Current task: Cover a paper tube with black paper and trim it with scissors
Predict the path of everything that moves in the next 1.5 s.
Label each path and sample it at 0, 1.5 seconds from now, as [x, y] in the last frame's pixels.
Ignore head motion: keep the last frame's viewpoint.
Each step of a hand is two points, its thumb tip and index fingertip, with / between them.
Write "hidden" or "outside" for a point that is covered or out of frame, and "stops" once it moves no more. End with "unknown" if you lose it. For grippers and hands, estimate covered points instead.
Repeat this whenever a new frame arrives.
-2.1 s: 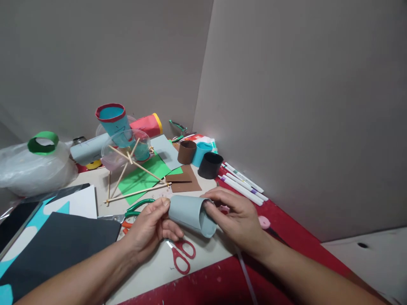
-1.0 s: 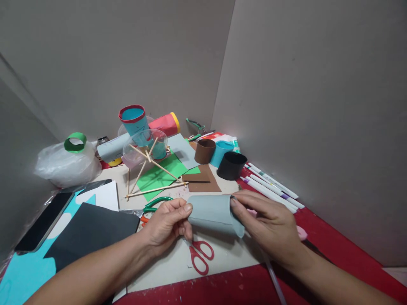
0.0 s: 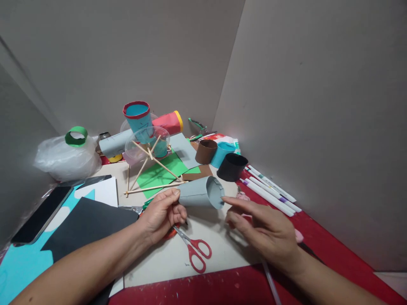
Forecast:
gray paper tube: [200, 192] [201, 205]
left hand: [184, 191]/[178, 198] [209, 220]/[213, 229]
right hand: [228, 212]/[220, 200] [209, 211]/[222, 224]

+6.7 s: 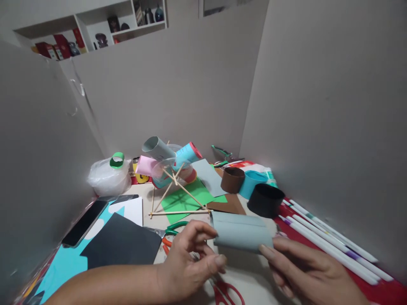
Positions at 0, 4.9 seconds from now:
gray paper tube: [242, 232] [231, 236]
left hand: [229, 264]/[215, 237] [211, 235]/[207, 241]

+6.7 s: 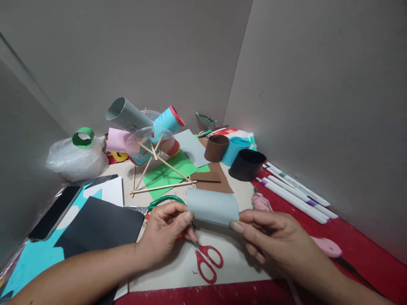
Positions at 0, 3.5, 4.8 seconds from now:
left hand: [196, 212]/[192, 222] [202, 229]/[203, 233] [199, 228]/[202, 247]

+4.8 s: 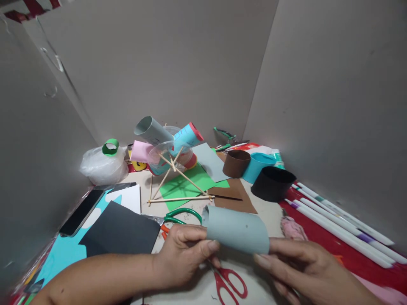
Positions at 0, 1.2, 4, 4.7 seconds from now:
gray paper tube: [237, 230] [234, 228] [229, 224] [238, 230]
left hand: [220, 243]/[222, 265] [221, 235]/[221, 258] [220, 232]/[223, 256] [224, 242]/[227, 268]

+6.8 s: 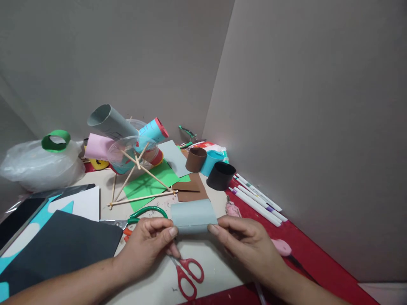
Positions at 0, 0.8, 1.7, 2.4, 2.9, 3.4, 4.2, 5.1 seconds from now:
gray paper tube: [193, 217] [213, 201] hidden [212, 218] [210, 218] [211, 219] [219, 212] [222, 203]
black paper sheet: [62, 247] [62, 247] [62, 247] [63, 289] [68, 276] [53, 290] [164, 239] [177, 252]
left hand: [181, 227]/[180, 242] [175, 247]/[194, 241] [186, 274]/[189, 262] [49, 248]/[48, 230] [27, 262]/[24, 250] [3, 271]/[12, 259] [116, 268]/[118, 263] [136, 272]/[139, 262]
right hand: [208, 224]/[224, 249] [213, 204]/[212, 200] unknown

